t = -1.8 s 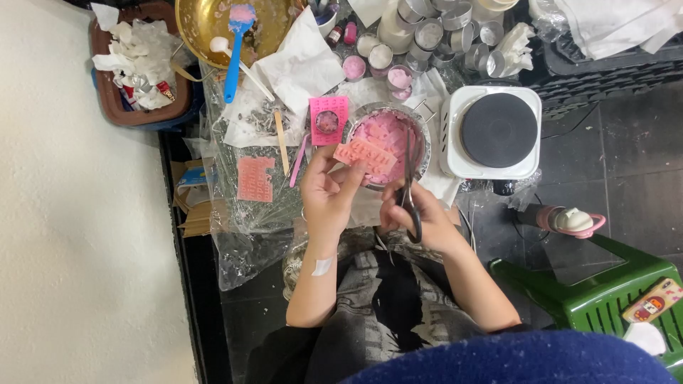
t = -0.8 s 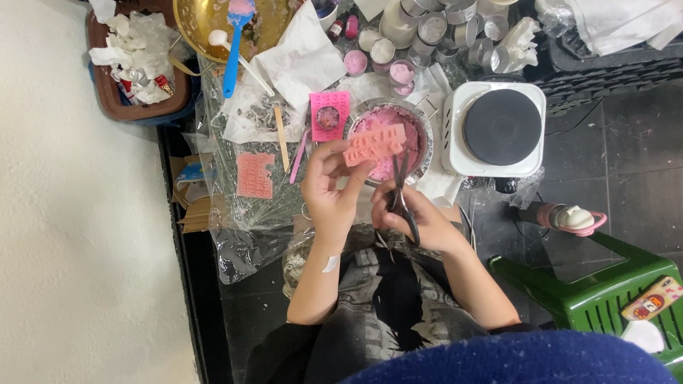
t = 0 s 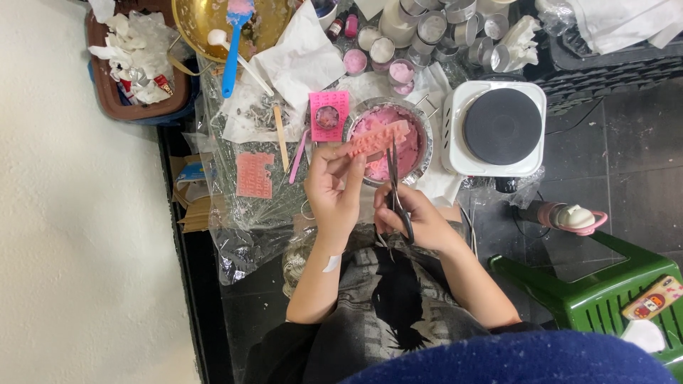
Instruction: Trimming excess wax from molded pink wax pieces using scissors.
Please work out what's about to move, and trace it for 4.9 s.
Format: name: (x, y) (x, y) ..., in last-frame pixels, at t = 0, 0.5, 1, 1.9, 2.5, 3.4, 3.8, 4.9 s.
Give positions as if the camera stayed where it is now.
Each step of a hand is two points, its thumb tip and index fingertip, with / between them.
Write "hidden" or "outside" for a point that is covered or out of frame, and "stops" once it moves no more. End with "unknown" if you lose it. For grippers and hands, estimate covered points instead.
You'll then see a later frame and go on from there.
black-handled scissors: (394, 187) (394, 185) (392, 182) (388, 187) (401, 185) (420, 158) (416, 159) (426, 162)
narrow pink molded wax strip: (380, 138) (381, 137) (384, 144) (381, 153) hidden hidden hidden hidden
wide pink molded wax sheet: (254, 175) (254, 175) (254, 175) (254, 175) (254, 175) (254, 175) (254, 175) (343, 185)
left hand: (359, 158)/(350, 154) (358, 159)/(352, 155) (364, 162)/(359, 158) (371, 155)/(370, 140) (372, 150)/(371, 140) (348, 107)/(353, 103) (345, 96)/(337, 101) (339, 175)/(343, 161)
right hand: (378, 213)/(378, 206) (379, 214)/(377, 206) (376, 209)/(386, 210) (382, 215)/(375, 212) (413, 186)/(379, 199) (421, 172)/(399, 178) (417, 175)/(394, 181) (392, 186)/(399, 175)

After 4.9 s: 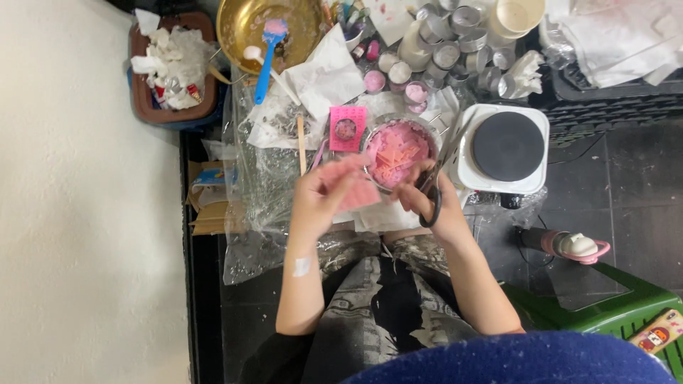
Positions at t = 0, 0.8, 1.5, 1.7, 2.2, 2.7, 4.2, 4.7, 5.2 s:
black-handled scissors: (439, 167) (468, 157) (459, 163) (463, 163) (462, 159) (455, 161) (459, 154) (470, 165) (474, 165)
wide pink molded wax sheet: (355, 185) (385, 195) (384, 191) (380, 186) (389, 193) (378, 178) (393, 171) (400, 151) (401, 150)
left hand: (353, 175)/(357, 161) (379, 182)/(386, 173) (377, 180)/(381, 165) (373, 170)/(368, 147) (395, 186)/(396, 174) (351, 145)/(352, 138) (394, 181)/(393, 163) (405, 172)/(377, 132) (396, 180)/(420, 163)
right hand: (403, 190)/(411, 179) (418, 183)/(439, 165) (405, 192)/(426, 169) (410, 189)/(433, 168) (406, 186)/(430, 167) (405, 187)/(427, 171) (419, 183)/(432, 167) (415, 178)/(443, 164) (415, 177)/(443, 167)

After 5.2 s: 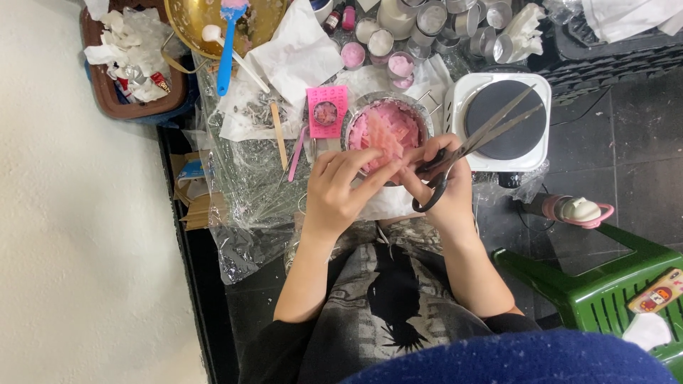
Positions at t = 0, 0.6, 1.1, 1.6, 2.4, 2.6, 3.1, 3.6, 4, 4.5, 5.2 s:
black-handled scissors: (459, 153) (455, 154) (453, 152) (448, 140) (452, 163) (463, 147) (467, 142) (469, 141) (473, 142) (472, 142) (467, 142)
wide pink molded wax sheet: (381, 143) (386, 166) (395, 175) (399, 176) (398, 168) (395, 164) (398, 164) (398, 164) (405, 162) (395, 166) (406, 169)
left hand: (378, 174)/(399, 156) (377, 171)/(383, 157) (385, 173)/(379, 164) (391, 174)/(386, 165) (375, 157)/(377, 157) (357, 147)/(358, 142) (338, 144)/(336, 129) (332, 127)/(327, 118) (329, 117)/(322, 103) (377, 169)/(379, 149) (392, 168)/(394, 157)
right hand: (400, 169)/(428, 156) (393, 182)/(422, 156) (396, 169)/(421, 151) (400, 169)/(420, 149) (397, 171)/(427, 151) (404, 163)/(432, 144) (406, 160)/(433, 144) (409, 160)/(435, 144) (417, 154)/(443, 141) (413, 160)/(435, 141) (407, 166)/(430, 141)

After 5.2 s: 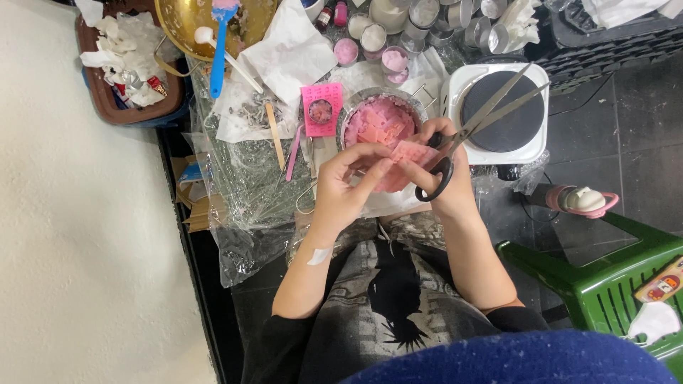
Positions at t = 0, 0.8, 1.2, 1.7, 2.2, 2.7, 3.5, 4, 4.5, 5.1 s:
black-handled scissors: (461, 137) (458, 135) (458, 139) (456, 138) (456, 137) (453, 141) (473, 155) (400, 197) (405, 195) (406, 195)
wide pink molded wax sheet: (400, 165) (408, 175) (406, 174) (406, 173) (408, 174) (405, 175) (376, 127) (378, 124) (395, 139) (394, 140)
left hand: (386, 166)/(388, 154) (392, 171)/(390, 158) (393, 178)/(389, 160) (393, 175)/(390, 157) (390, 172)/(389, 160) (388, 176)/(387, 162) (347, 149)/(347, 136) (345, 145)/(341, 126) (362, 158)/(359, 139) (359, 157)/(364, 145)
right hand: (400, 162)/(424, 137) (403, 170)/(423, 144) (400, 172)/(421, 146) (402, 171)/(422, 148) (401, 170)/(423, 146) (401, 178)/(420, 150) (442, 162)/(453, 143) (397, 231)/(398, 225) (410, 234)/(411, 231) (408, 236)/(413, 229)

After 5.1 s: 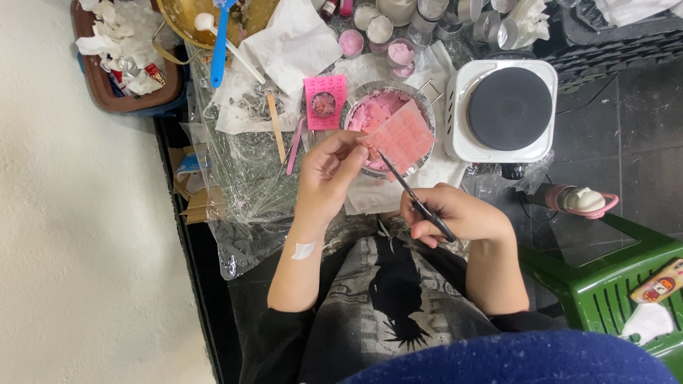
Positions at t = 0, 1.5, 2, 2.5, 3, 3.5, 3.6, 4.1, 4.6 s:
black-handled scissors: (410, 192) (420, 146) (414, 125) (420, 138) (421, 141) (421, 139) (426, 134) (392, 182) (389, 187)
wide pink molded wax sheet: (400, 137) (392, 150) (377, 131) (379, 122) stops
small pink wax piece: hidden (366, 155) (356, 153) (380, 165) (386, 171) (390, 166) (384, 156) (370, 147) (373, 151)
left hand: (364, 152)/(369, 140) (365, 154)/(368, 150) (351, 154)/(356, 154) (370, 165)/(372, 159) (380, 168)/(382, 162) (378, 169)/(379, 154) (372, 162)/(370, 147) (363, 155)/(356, 140) (364, 156)/(363, 144)
right hand: (412, 235)/(416, 226) (387, 167)/(384, 133) (387, 140)/(386, 117) (389, 169)/(389, 167) (392, 170)/(390, 174) (401, 162)/(396, 165) (401, 154)/(396, 156) (390, 227)/(383, 210) (393, 228)/(386, 221)

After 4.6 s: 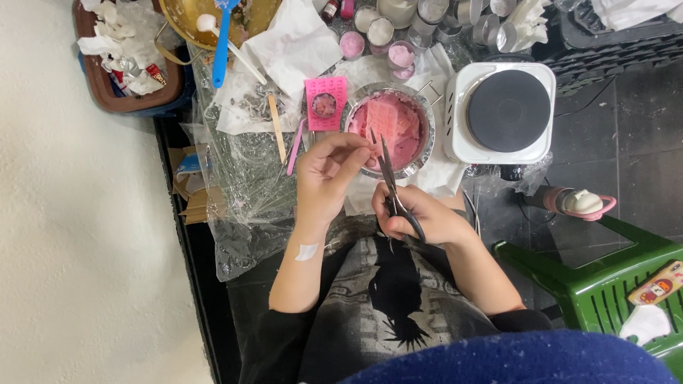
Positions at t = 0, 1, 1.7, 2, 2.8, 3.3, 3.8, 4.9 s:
small pink wax piece: (375, 149) (370, 148) (371, 148) (365, 144) (368, 142) (362, 140) (357, 141) hidden
left hand: (366, 155)/(365, 143) (361, 146)/(346, 120) (370, 157)/(363, 138) (361, 154)/(359, 138) (364, 152)/(362, 135) (360, 150)/(356, 134) (352, 149)/(350, 137) (333, 115)/(331, 102)
right hand: (394, 227)/(387, 220) (396, 226)/(409, 220) (395, 223)/(412, 216) (401, 227)/(415, 217) (394, 219)/(412, 213) (393, 217)/(411, 213) (387, 217)/(405, 214) (396, 213)/(411, 211)

